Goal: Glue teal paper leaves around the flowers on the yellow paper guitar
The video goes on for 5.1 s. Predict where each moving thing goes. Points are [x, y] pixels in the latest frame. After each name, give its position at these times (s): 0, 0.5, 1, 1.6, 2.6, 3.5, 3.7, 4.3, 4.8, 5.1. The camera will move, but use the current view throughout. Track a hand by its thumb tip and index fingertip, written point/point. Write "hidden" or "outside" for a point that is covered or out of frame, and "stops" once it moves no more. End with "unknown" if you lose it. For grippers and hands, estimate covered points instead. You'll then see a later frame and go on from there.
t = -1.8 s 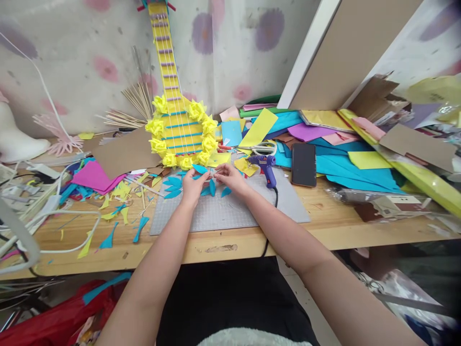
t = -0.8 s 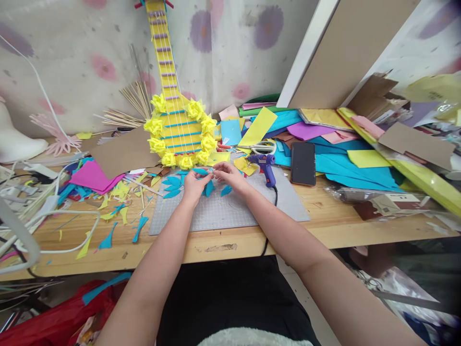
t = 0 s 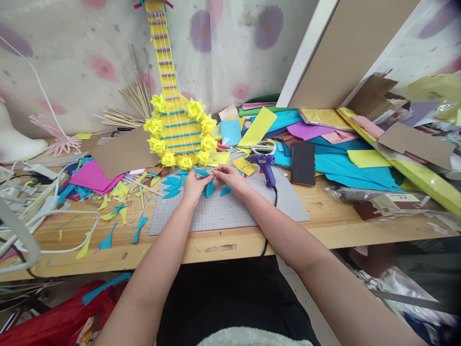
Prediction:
teal paper leaf sprig: [207, 179] [206, 181] [206, 182] [205, 181] [206, 179] [193, 173] [194, 170] [197, 175] [195, 176] [190, 177]
white-handled scissors: [259, 148] [259, 148] [259, 148] [259, 148] [259, 148] [259, 148] [259, 148] [261, 140] [216, 154] [208, 167]
left hand: [216, 175]/[206, 169] [215, 178]/[205, 165] [209, 171]/[204, 164] [212, 178]/[207, 172] [216, 176]/[207, 171] [200, 165]/[194, 165] [203, 164]/[195, 163] [209, 172]/[198, 170] [204, 175]/[195, 169] [198, 176]/[191, 168]
right hand: [211, 172]/[215, 173] [210, 172]/[215, 174] [211, 171]/[216, 173] [213, 172]/[217, 173] [212, 172]/[216, 172] [237, 142]/[242, 145] [262, 142]/[265, 142] [272, 142]/[267, 138] [224, 161]/[225, 152] [216, 176]/[217, 163]

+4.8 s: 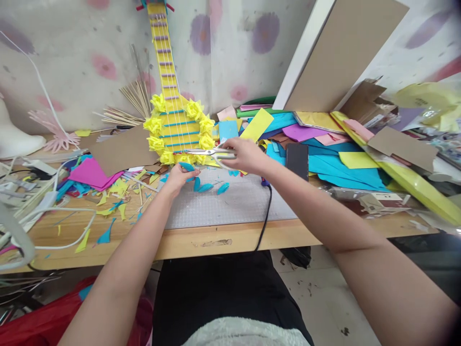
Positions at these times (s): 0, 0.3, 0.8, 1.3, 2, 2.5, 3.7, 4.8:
teal paper leaf sprig: [193, 174] [188, 175] [194, 175] [196, 176] [196, 177] [196, 175] [192, 171] [206, 176]
white-handled scissors: [212, 153] [205, 165] [211, 171] [212, 174] [211, 173] [212, 171] [221, 163] [215, 165]
left hand: [201, 173]/[193, 168] [196, 175]/[189, 166] [204, 177]/[198, 164] [208, 177]/[201, 169] [206, 179]/[201, 172] [205, 177]/[200, 167] [197, 165]/[194, 164] [207, 164]/[205, 162]
right hand: [221, 160]/[222, 152] [213, 175]/[214, 162] [216, 181]/[213, 168] [219, 183]/[216, 171] [218, 178]/[217, 173] [215, 179]/[216, 176] [223, 169]/[224, 163] [220, 172]/[221, 166]

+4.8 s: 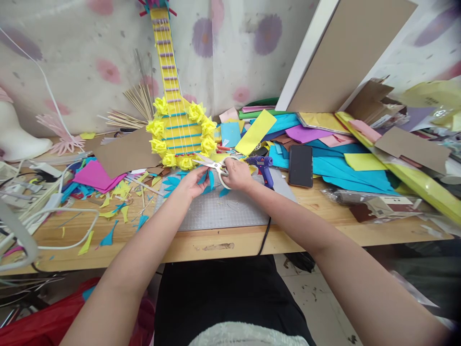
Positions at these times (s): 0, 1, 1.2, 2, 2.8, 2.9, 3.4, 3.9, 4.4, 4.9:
teal paper leaf sprig: [208, 178] [197, 172] [198, 172] [199, 172] [202, 177] [202, 177] [205, 169] [206, 172] stops
white-handled scissors: [218, 167] [257, 145] [255, 150] [259, 151] stops
left hand: [209, 166]/[207, 163] [210, 170]/[198, 166] [210, 172]/[197, 166] [210, 171]/[197, 163] [213, 178]/[207, 167] [212, 177]/[207, 165] [214, 168]/[204, 160] [217, 166]/[204, 160] [213, 169]/[201, 159] [206, 165]/[196, 158]
right hand: [223, 174]/[223, 168] [268, 152]/[269, 147] [263, 154]/[262, 151] [211, 167]/[214, 167] [211, 169]/[216, 174] [211, 169]/[216, 174] [217, 163]/[222, 169] [216, 166]/[221, 171] stops

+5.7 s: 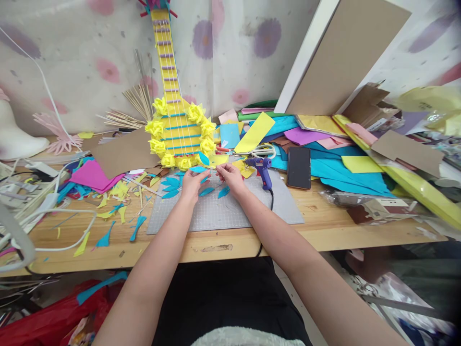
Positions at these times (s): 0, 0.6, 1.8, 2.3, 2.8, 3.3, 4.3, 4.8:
teal paper leaf sprig: [203, 167] [201, 168] [192, 168] stops
purple hot glue gun: [261, 167] [261, 167] [261, 167] [264, 165] [271, 153] [229, 166] [223, 171] [222, 172]
left hand: [212, 170]/[204, 168] [209, 170]/[202, 168] [202, 168]/[192, 170] [202, 168]/[192, 170] [202, 169]/[190, 169] [200, 171]/[185, 169] stops
right hand: [215, 165]/[218, 170] [213, 166]/[216, 171] [262, 180]/[274, 182] [256, 166]/[259, 170] [261, 151]/[264, 158] [221, 171]/[227, 177] [217, 177]/[219, 172] [216, 178]/[217, 172]

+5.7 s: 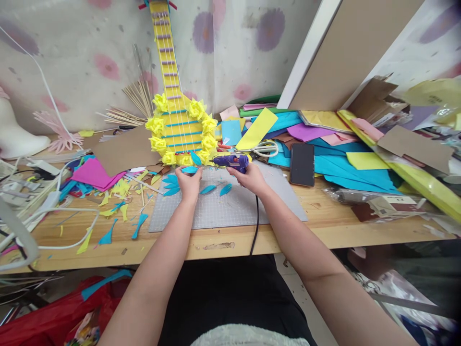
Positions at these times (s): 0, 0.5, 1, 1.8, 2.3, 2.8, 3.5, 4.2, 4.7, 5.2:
teal paper leaf sprig: [194, 165] [198, 166] [197, 166] [207, 168] [210, 170] [210, 169] [208, 177] [215, 176] [218, 176] [198, 168]
purple hot glue gun: [235, 163] [228, 169] [226, 169] [231, 156] stops
left hand: [201, 168]/[186, 167] [203, 169]/[188, 167] [202, 169]/[188, 166] [213, 171]/[199, 167] [217, 174]/[203, 168] [217, 172]/[204, 168] [214, 168]/[205, 167] [215, 179]/[216, 171] [222, 179]/[222, 176] [212, 164]/[205, 157]
right hand: [226, 168]/[229, 171] [222, 174]/[224, 171] [221, 174]/[224, 172] [217, 167]/[221, 165] [218, 167]/[226, 161] [217, 169]/[226, 163] [219, 168]/[229, 162] [224, 170]/[230, 166] [222, 172]/[229, 168] [219, 168]/[228, 162]

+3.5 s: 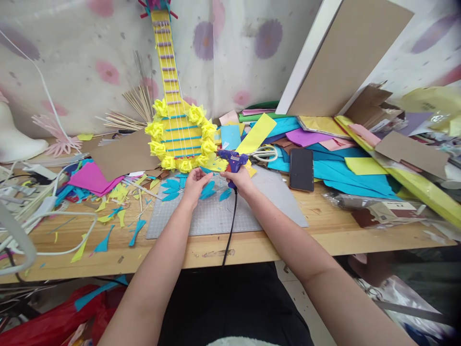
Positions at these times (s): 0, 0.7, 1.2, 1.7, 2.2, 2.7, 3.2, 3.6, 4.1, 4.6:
teal paper leaf sprig: [207, 182] [214, 180] [217, 181] [198, 173] [197, 172] [203, 172] [202, 171] [202, 172] [202, 171] [186, 172]
purple hot glue gun: [233, 161] [235, 162] [233, 163] [233, 160] [237, 159] [214, 151] [215, 151] [214, 151] [214, 151] [232, 168]
left hand: [214, 172]/[205, 172] [214, 184]/[216, 176] [221, 184]/[222, 181] [212, 169]/[204, 162] [212, 172]/[208, 174] [218, 176]/[215, 176] [215, 173]/[212, 174] [214, 172]/[211, 175] [214, 172]/[210, 173] [198, 165]/[195, 170]
right hand: [219, 172]/[229, 167] [223, 175]/[230, 171] [222, 177]/[229, 173] [219, 173]/[228, 167] [223, 170]/[232, 168] [206, 170]/[212, 160] [208, 168]/[213, 155] [207, 168]/[213, 158] [206, 168]/[211, 155] [222, 174]/[229, 177]

